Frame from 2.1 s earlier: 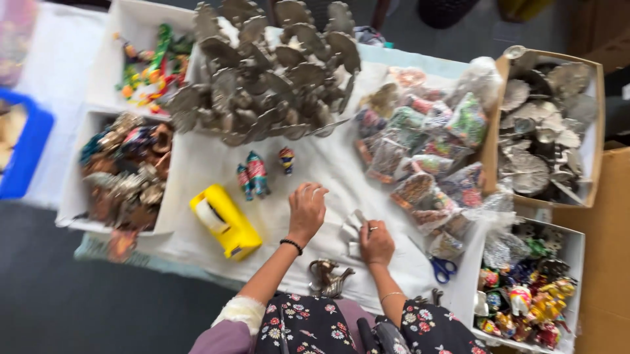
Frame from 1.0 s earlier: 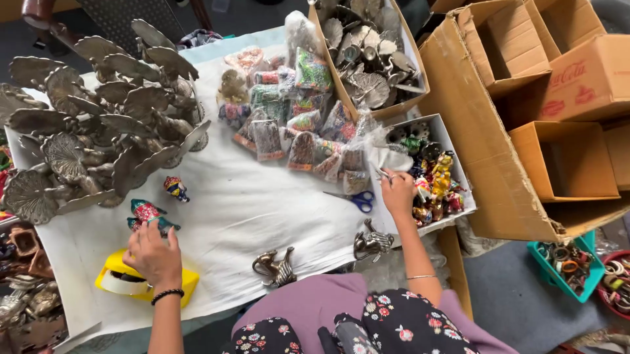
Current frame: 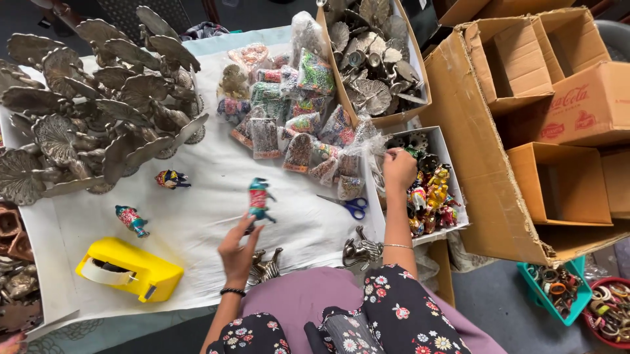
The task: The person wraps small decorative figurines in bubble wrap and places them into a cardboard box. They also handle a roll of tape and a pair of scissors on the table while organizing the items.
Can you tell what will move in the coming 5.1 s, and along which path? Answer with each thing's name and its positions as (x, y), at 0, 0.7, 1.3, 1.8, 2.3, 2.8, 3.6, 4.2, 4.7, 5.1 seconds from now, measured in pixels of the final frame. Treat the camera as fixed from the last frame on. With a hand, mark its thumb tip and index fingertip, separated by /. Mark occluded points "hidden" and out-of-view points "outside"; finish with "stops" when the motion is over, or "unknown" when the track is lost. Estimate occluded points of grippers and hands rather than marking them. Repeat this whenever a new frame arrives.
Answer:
clear bubble wrap sheet: (372, 146) (383, 140) (403, 142) (339, 183) (272, 179) (217, 222) (222, 237) (229, 196) (247, 207) (224, 208)
crumpled bubble wrap piece: hidden (384, 132) (416, 133) (372, 173) (430, 115) (422, 115) (417, 127) (422, 129) (405, 130) (405, 130)
left hand: (259, 228)/(250, 215) (198, 199)/(150, 202) (191, 197)/(156, 199) (341, 198)/(341, 197) (267, 197)/(272, 195) (218, 237)/(221, 233) (217, 251)/(220, 246) (238, 204)/(236, 196) (230, 205)/(229, 199) (218, 224)/(209, 216)
right hand: (387, 153)/(392, 151) (402, 146)/(407, 144) (442, 148)/(441, 147) (369, 181)/(372, 170) (456, 141)/(451, 133) (430, 127)/(424, 132) (429, 122)/(430, 128) (418, 138)/(427, 136) (281, 207)/(281, 206) (263, 229)/(249, 199)

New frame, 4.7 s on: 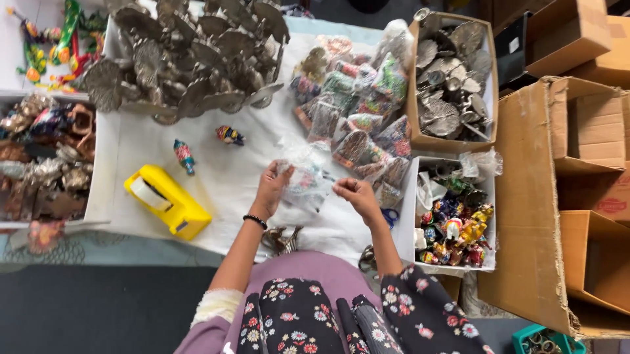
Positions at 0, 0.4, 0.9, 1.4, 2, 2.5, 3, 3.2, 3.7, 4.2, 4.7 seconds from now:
large teal painted camel figurine: (307, 181) (308, 178) (349, 193) (349, 198) (349, 198) (349, 198) (349, 198) (353, 202) (333, 180) (283, 170) (286, 167)
clear bubble wrap sheet: (303, 177) (276, 171) (291, 179) (286, 175) (294, 170) (287, 182) (274, 180) stops
left hand: (291, 169)/(291, 163) (270, 183)/(263, 172) (284, 180)/(289, 163) (298, 204)/(306, 199) (281, 163)/(272, 159) (255, 159)/(249, 156) (298, 196)/(291, 167) (300, 194)/(291, 163) (303, 199)/(286, 161) (291, 198)/(269, 158) (280, 202)/(251, 165)
right hand: (335, 188)/(335, 188) (308, 203)/(305, 171) (310, 184)/(328, 160) (282, 171)/(294, 153) (298, 194)/(304, 168) (296, 193)/(305, 170) (326, 222)/(340, 202) (327, 219)/(342, 203) (329, 194)/(348, 178) (278, 189)/(290, 159) (279, 189)/(288, 157)

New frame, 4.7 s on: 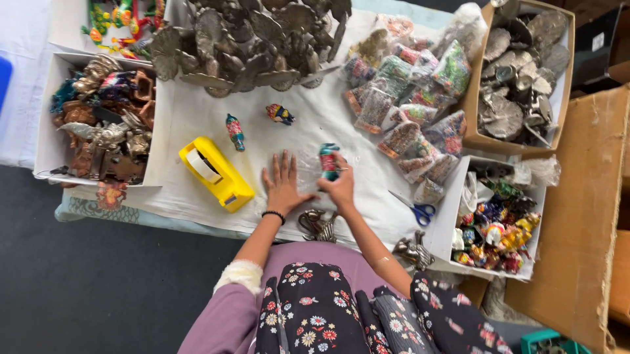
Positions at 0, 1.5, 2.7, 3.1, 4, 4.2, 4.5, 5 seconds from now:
large teal painted camel figurine: (329, 162) (395, 207) stops
small teal painted camel figurine: (234, 131) (330, 173) (328, 171) (325, 171) (330, 165) stops
clear bubble wrap sheet: (311, 171) (311, 171) (311, 171) (325, 166) (321, 148) stops
left hand: (317, 196)/(291, 156) (323, 204)/(316, 159) (311, 189)/(315, 156) (324, 180)/(315, 163) (314, 172)/(313, 158) (305, 160)/(306, 156) (324, 173)/(325, 166) (321, 170)/(326, 161)
right hand: (320, 184)/(332, 152) (347, 183)/(340, 185) (341, 181)/(335, 179) (357, 168)/(377, 155) (325, 188)/(338, 161) (329, 183)/(337, 160) (336, 177)/(331, 164) (330, 138)/(319, 111)

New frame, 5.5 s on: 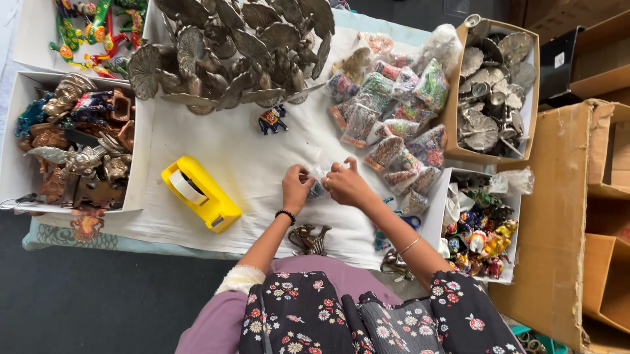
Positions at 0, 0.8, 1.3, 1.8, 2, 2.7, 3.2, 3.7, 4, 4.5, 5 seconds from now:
small teal painted camel figurine: (316, 187) (329, 182) (322, 182) (329, 187) (336, 186) (343, 184) (344, 176) (325, 183) (299, 185) (301, 187) (292, 181)
yellow tape dispenser: (201, 194) (201, 194) (201, 194) (201, 194) (201, 194) (201, 194) (201, 194) (201, 194) (199, 176) (216, 181) (215, 180)
clear bubble wrap sheet: (317, 182) (327, 183) (322, 181) (330, 185) (336, 184) (345, 181) (346, 175) (325, 181) (299, 184) (301, 187) (293, 179)
left hand: (315, 179)/(310, 173) (300, 214)/(299, 216) (221, 288)/(222, 283) (324, 214)/(327, 192) (320, 202)/(326, 193) (332, 197)/(339, 195) (333, 192)/(344, 188) (326, 196)/(333, 190) (299, 209)/(310, 197) (305, 208)/(313, 194) (285, 203)/(295, 187)
right hand: (332, 190)/(328, 189) (338, 197)/(329, 191) (348, 194)/(330, 189) (338, 201)/(336, 200) (343, 199)/(340, 199) (351, 197)/(344, 198) (385, 254)/(386, 247) (326, 210)/(322, 201) (205, 220)/(224, 173) (234, 199)/(241, 184) (243, 200)/(244, 180)

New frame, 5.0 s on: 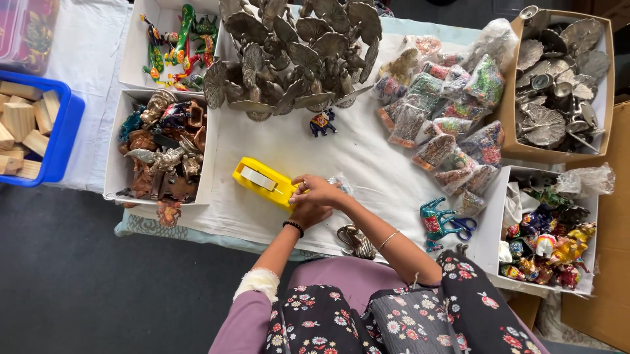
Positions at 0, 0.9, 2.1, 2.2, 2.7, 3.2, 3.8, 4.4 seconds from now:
small teal painted camel figurine: (337, 186) (344, 189) (382, 187) (392, 180) (410, 174) (378, 180) (367, 180) (363, 175)
clear bubble wrap sheet: (338, 184) (344, 188) (382, 187) (392, 180) (410, 174) (378, 179) (368, 179) (363, 175)
left hand: (330, 207)/(339, 191) (352, 200)/(352, 188) (368, 196)/(373, 174) (358, 198)/(363, 187) (380, 199)/(380, 205) (371, 164)/(387, 169) (363, 165)/(369, 164) (356, 157)/(370, 162)
right hand: (292, 201)/(292, 184) (355, 180)/(355, 179) (392, 181)/(397, 174) (404, 175)/(410, 169) (413, 176)/(420, 166) (418, 180)/(423, 179) (390, 196)/(397, 189) (386, 188)/(389, 184)

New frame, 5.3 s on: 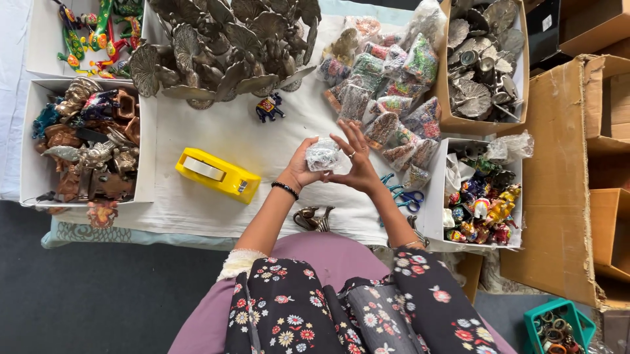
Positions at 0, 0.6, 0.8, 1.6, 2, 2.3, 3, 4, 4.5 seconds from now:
small teal painted camel figurine: (321, 155) (319, 141) (321, 140) (316, 138) (315, 136) (320, 136) (299, 167) (282, 161) (310, 144)
clear bubble wrap sheet: (321, 155) (319, 139) (321, 138) (315, 136) (315, 134) (320, 134) (299, 167) (282, 161) (310, 143)
left hand: (315, 137)/(331, 141) (314, 149)/(318, 146) (320, 154)/(321, 149) (315, 158)/(321, 142) (318, 161)/(308, 131) (323, 164)/(316, 132) (298, 193)/(302, 178) (285, 175)/(286, 169) (314, 159)/(317, 150)
right hand: (322, 183)/(329, 136) (326, 178)/(322, 169) (324, 171)/(324, 162) (324, 169)/(323, 166) (328, 162)/(329, 156) (328, 155)/(339, 143) (242, 175)/(243, 169) (309, 166)/(307, 163) (319, 157)/(333, 135)

